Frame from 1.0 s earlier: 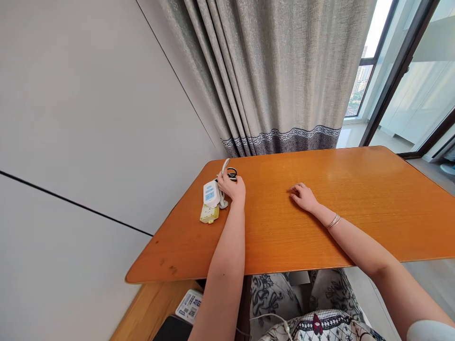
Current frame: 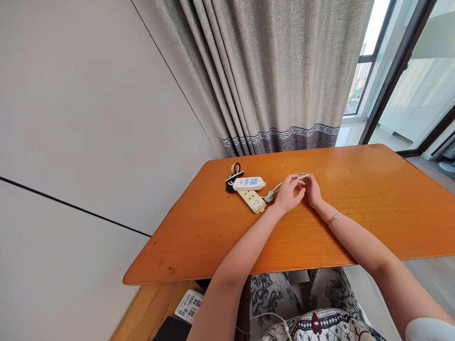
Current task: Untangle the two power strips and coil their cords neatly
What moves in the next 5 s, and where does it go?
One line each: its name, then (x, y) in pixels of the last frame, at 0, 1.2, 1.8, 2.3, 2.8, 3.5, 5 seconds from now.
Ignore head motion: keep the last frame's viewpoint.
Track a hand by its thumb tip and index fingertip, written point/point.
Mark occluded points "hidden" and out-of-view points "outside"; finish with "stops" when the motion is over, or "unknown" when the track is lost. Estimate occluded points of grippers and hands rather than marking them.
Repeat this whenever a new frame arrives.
yellow power strip with black cord: (252, 199) hidden (269, 207) (270, 208) (270, 208) (271, 207) (273, 211)
white power strip with white cord: (249, 184) (262, 188) (281, 199) (289, 202) (290, 203) (293, 202) (289, 196)
right hand: (310, 173)/(300, 177) (293, 173)/(292, 174) (293, 155)/(288, 164) (290, 157)/(294, 162) (291, 156)/(298, 162) (296, 161)/(295, 155) (295, 156)/(301, 165)

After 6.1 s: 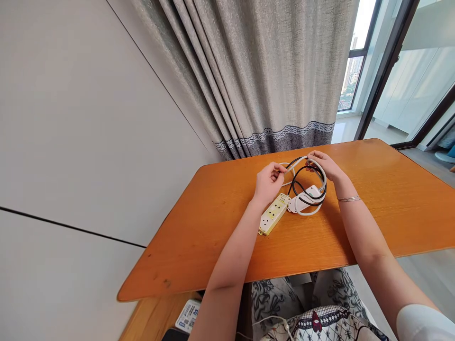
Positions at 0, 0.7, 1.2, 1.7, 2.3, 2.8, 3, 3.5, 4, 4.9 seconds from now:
yellow power strip with black cord: (274, 213) (277, 210) (280, 214) (280, 215) (261, 212) (267, 194) (264, 201) (264, 196) (260, 194) (244, 194)
white power strip with white cord: (305, 199) (308, 198) (308, 198) (310, 199) (301, 192) (291, 193) (290, 194) (295, 227) stops
left hand: (284, 175)/(285, 174) (281, 176)/(283, 170) (293, 184)/(291, 185) (301, 190)/(302, 181) (277, 165)/(276, 173) (256, 157)/(256, 167) (251, 154)/(253, 166) (239, 146)/(244, 158) (218, 145)/(229, 157) (189, 159)/(196, 159)
right hand: (305, 156)/(308, 160) (305, 159)/(309, 163) (309, 157)/(315, 161) (308, 153)/(312, 158) (327, 153)/(328, 156) (317, 158)/(317, 158) (302, 157)/(300, 161) (298, 183)/(288, 170) (291, 223)/(285, 217) (337, 136)/(336, 151)

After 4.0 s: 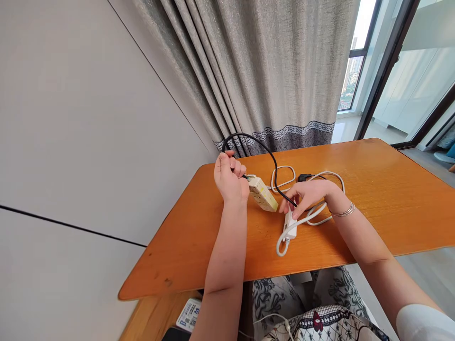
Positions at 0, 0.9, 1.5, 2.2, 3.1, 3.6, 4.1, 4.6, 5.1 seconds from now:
yellow power strip with black cord: (262, 193) (245, 193) (248, 193) (256, 195) (263, 197) (275, 203) (269, 201) (275, 203) (270, 191)
left hand: (220, 144)/(230, 156) (190, 158)/(198, 158) (202, 148)/(211, 156) (231, 151)/(235, 158) (245, 150)/(249, 161) (256, 154)/(261, 164) (264, 156)/(267, 166) (274, 162)/(275, 178) (230, 147)/(236, 155)
right hand: (292, 221)/(286, 216) (337, 135)/(336, 150) (332, 147)/(326, 142) (324, 139)/(321, 139) (335, 140)/(343, 126) (288, 175)/(284, 164) (309, 149)/(306, 147) (311, 145)/(306, 144) (291, 178)/(292, 175)

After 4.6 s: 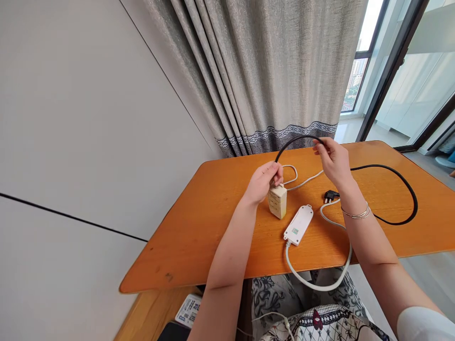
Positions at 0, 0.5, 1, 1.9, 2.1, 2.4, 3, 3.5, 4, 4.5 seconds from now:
yellow power strip with black cord: (278, 201) (273, 190) (267, 189) (281, 207) (280, 207) (280, 207) (278, 213) (279, 199) (267, 188) (273, 193)
left hand: (280, 160)/(279, 176) (235, 144)/(241, 153) (256, 147)/(264, 157) (285, 163)/(288, 178) (281, 159)/(286, 174) (283, 158)/(285, 177) (277, 156)/(271, 179) (228, 143)/(236, 165) (214, 142)/(229, 163) (245, 151)/(260, 167)
right hand: (316, 144)/(310, 144) (294, 178)/(295, 174) (283, 187)/(280, 187) (292, 171)/(289, 157) (298, 166)/(293, 155) (298, 162)/(296, 164) (294, 165)/(295, 173) (295, 166)/(288, 157) (291, 176)/(285, 165) (279, 196)/(276, 181)

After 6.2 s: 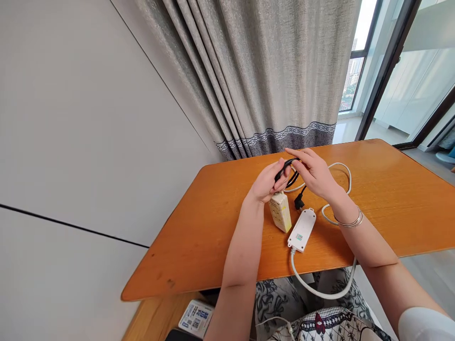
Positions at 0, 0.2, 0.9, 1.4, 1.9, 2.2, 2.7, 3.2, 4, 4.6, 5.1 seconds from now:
yellow power strip with black cord: (280, 211) (281, 211) (272, 197) (271, 199) (278, 205) (277, 210) (279, 211) (279, 212) (287, 208) (287, 210) (284, 206)
left hand: (285, 153)/(285, 174) (287, 154)/(284, 178) (215, 142)/(236, 164) (257, 151)/(264, 168) (281, 162)/(283, 175) (290, 165)/(288, 179) (290, 164)/(289, 175) (296, 169)/(294, 177) (265, 147)/(270, 171) (275, 150)/(278, 163) (255, 145)/(260, 169)
right hand: (292, 161)/(283, 150) (291, 162)/(288, 166) (285, 195)/(282, 184) (289, 185)/(279, 181) (282, 179)/(284, 176) (284, 184)/(284, 163) (291, 169)/(293, 147) (294, 158)/(294, 155) (299, 152)/(284, 164) (302, 149)/(298, 168) (290, 161)/(279, 163)

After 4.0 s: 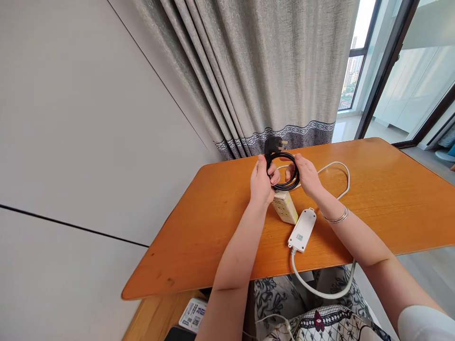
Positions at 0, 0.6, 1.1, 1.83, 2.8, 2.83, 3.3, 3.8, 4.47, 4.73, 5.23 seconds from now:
yellow power strip with black cord: (285, 207) (285, 209) (282, 204) (274, 186) (289, 165) (289, 165) (289, 162) (287, 161) (301, 150) stops
left hand: (263, 146)/(268, 170) (273, 149)/(276, 162) (253, 144)/(258, 168) (225, 147)/(232, 160) (264, 147)/(268, 169) (265, 147)/(269, 168) (266, 151)/(273, 160) (264, 155)/(275, 156) (295, 169)/(287, 159) (294, 167)/(286, 160) (292, 164)/(285, 159)
right hand: (296, 151)/(282, 163) (299, 148)/(296, 167) (287, 159)/(277, 163) (287, 196)/(277, 182) (294, 158)/(305, 140) (294, 158)/(303, 142) (283, 168)/(284, 159) (283, 164)/(288, 155) (299, 147)/(302, 148) stops

